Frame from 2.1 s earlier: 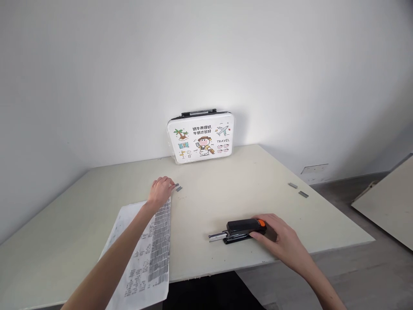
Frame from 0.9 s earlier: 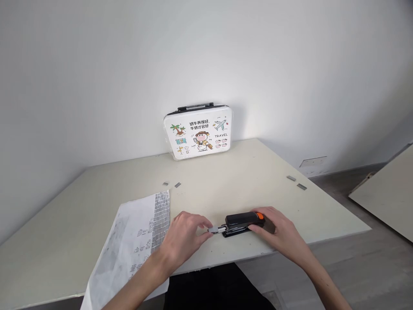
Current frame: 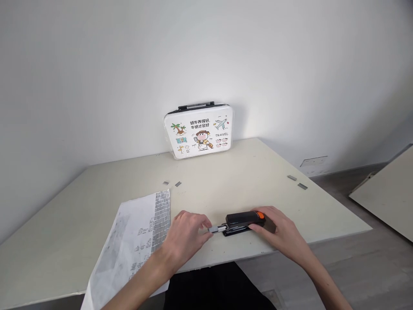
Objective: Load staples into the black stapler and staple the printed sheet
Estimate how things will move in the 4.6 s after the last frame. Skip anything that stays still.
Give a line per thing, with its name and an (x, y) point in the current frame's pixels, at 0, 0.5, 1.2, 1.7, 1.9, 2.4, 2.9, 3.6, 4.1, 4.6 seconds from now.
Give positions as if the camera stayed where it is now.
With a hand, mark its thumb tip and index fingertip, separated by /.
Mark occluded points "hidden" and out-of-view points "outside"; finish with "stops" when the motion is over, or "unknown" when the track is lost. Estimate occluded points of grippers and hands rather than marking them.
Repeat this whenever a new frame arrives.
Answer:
black stapler with orange button: (244, 221) (244, 221) (244, 221) (245, 222) (246, 223) (245, 223) (247, 223) (244, 226) (246, 228) (236, 233)
printed paper sheet: (133, 244) (133, 244) (133, 244) (133, 244) (133, 244) (133, 244) (132, 248) (176, 234) (184, 227) (190, 225)
left hand: (212, 233)/(210, 230) (210, 234)/(209, 232) (213, 236)/(212, 234) (230, 231)/(222, 225) (231, 231)/(221, 223) (226, 227)/(215, 227) (170, 300)/(162, 242) (208, 260)/(208, 228) (229, 253)/(224, 224) (237, 247)/(228, 218)
right hand: (253, 224)/(252, 215) (253, 224)/(252, 215) (254, 223)/(252, 213) (256, 224)/(253, 217) (256, 225)/(254, 217) (256, 226)/(254, 218) (256, 225)/(255, 217) (254, 228)/(252, 221) (252, 216)/(247, 214) (219, 210)/(217, 217)

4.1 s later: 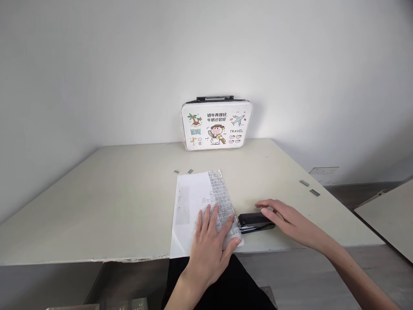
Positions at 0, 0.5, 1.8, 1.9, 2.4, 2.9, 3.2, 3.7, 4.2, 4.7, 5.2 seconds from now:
black stapler with orange button: (256, 221) (248, 224) (242, 227) (242, 227) (241, 227) (242, 228) (241, 227) (272, 219) (243, 222) (266, 218) (286, 209)
printed paper sheet: (205, 209) (210, 209) (208, 206) (208, 206) (208, 207) (208, 207) (208, 207) (209, 208) (208, 207) (208, 208) (224, 211)
left hand: (236, 242)/(235, 215) (245, 238)/(238, 210) stops
right hand: (264, 211)/(257, 209) (234, 200)/(228, 207) (228, 208)/(224, 203) (229, 208)/(224, 204) (228, 208)/(224, 204) (228, 206)/(224, 204) (229, 206)/(226, 204) (228, 209)/(224, 197) (242, 202)/(241, 217) (271, 202)/(272, 216) (285, 212)/(287, 208)

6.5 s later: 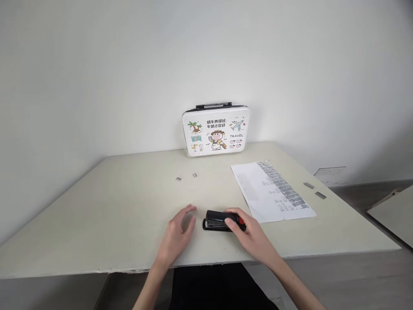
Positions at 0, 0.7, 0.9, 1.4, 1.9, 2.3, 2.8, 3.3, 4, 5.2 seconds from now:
black stapler with orange button: (223, 221) (223, 223) (220, 227) (206, 235) (215, 222) (192, 198) (166, 187) (169, 185) stops
strip of silver staples: hidden (195, 219) (191, 222) (180, 231) (168, 240) (164, 236) (160, 233) (161, 233) hidden (310, 189)
left hand: (195, 218)/(198, 209) (171, 207)/(180, 207) (168, 210)/(185, 208) (180, 219)/(185, 213) (182, 225)/(182, 210) (173, 218)/(177, 209) (156, 220)/(161, 211) (155, 220)/(168, 210) (161, 218)/(165, 211) (160, 218)/(162, 212)
right hand: (228, 219)/(224, 215) (226, 228)/(225, 220) (228, 230)/(222, 224) (218, 240)/(205, 244) (225, 228)/(219, 221) (194, 202)/(196, 196) (170, 189)/(170, 182) (159, 241)/(159, 233) unknown

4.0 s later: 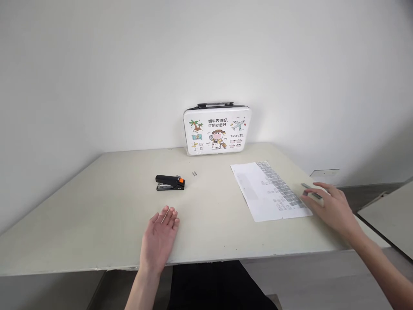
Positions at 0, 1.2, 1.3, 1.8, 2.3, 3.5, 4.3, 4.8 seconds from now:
printed paper sheet: (268, 189) (268, 189) (268, 189) (268, 189) (268, 189) (247, 209) (160, 228) (160, 231)
left hand: (161, 214)/(166, 208) (161, 215)/(163, 209) (161, 215)/(164, 209) (167, 198)/(168, 191) (167, 183)/(168, 181) (195, 200)/(195, 195) (155, 212)/(155, 199) (136, 215)/(141, 209)

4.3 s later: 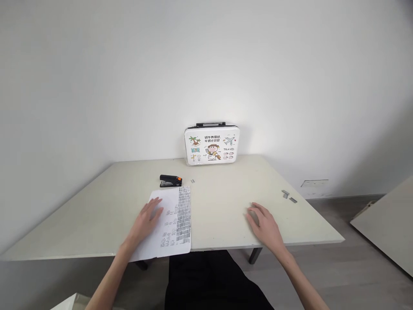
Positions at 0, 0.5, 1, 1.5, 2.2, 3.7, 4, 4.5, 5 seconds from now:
black stapler with orange button: (171, 181) (171, 181) (171, 181) (171, 181) (171, 181) (244, 216) (238, 215) stops
left hand: (161, 210)/(161, 201) (148, 210)/(151, 208) (147, 210)/(150, 209) (147, 209)/(150, 209) (153, 192)/(152, 187) (249, 219)/(248, 212) (236, 224)/(232, 209) (227, 220)/(222, 219) (198, 182)/(198, 180)
right hand: (249, 216)/(248, 211) (251, 216)/(248, 213) (252, 217)/(248, 215) (252, 217)/(248, 215) (252, 216)/(248, 215) (258, 208)/(249, 210) (256, 209)/(248, 210) (247, 218)/(247, 209) (246, 218)/(247, 210)

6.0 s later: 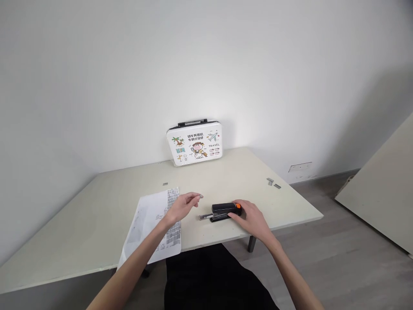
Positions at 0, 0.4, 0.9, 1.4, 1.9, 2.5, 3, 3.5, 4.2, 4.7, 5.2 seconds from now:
printed paper sheet: (154, 224) (154, 224) (154, 224) (154, 224) (154, 224) (154, 224) (154, 224) (154, 224) (163, 225) (177, 219) (184, 214)
strip of silver staples: (200, 196) (203, 201) (204, 215) (205, 216) (204, 217) (205, 217) hidden hidden hidden hidden hidden
left hand: (200, 197)/(202, 201) (203, 204)/(205, 210) (207, 217)/(208, 215) (208, 218)/(208, 217) (208, 218)/(206, 216) (206, 220)/(204, 218) (214, 226)/(213, 220) (219, 223)/(216, 214) (181, 254)/(178, 223) (202, 242)/(196, 214) (212, 234)/(209, 215)
right hand: (231, 213)/(232, 206) (232, 213)/(233, 206) (231, 212)/(232, 206) (231, 213)/(232, 206) (231, 213)/(233, 206) (231, 213)/(232, 206) (234, 212)/(232, 205) (234, 213)/(232, 207) (232, 215)/(231, 208) (230, 218)/(228, 212) (230, 202)/(227, 203)

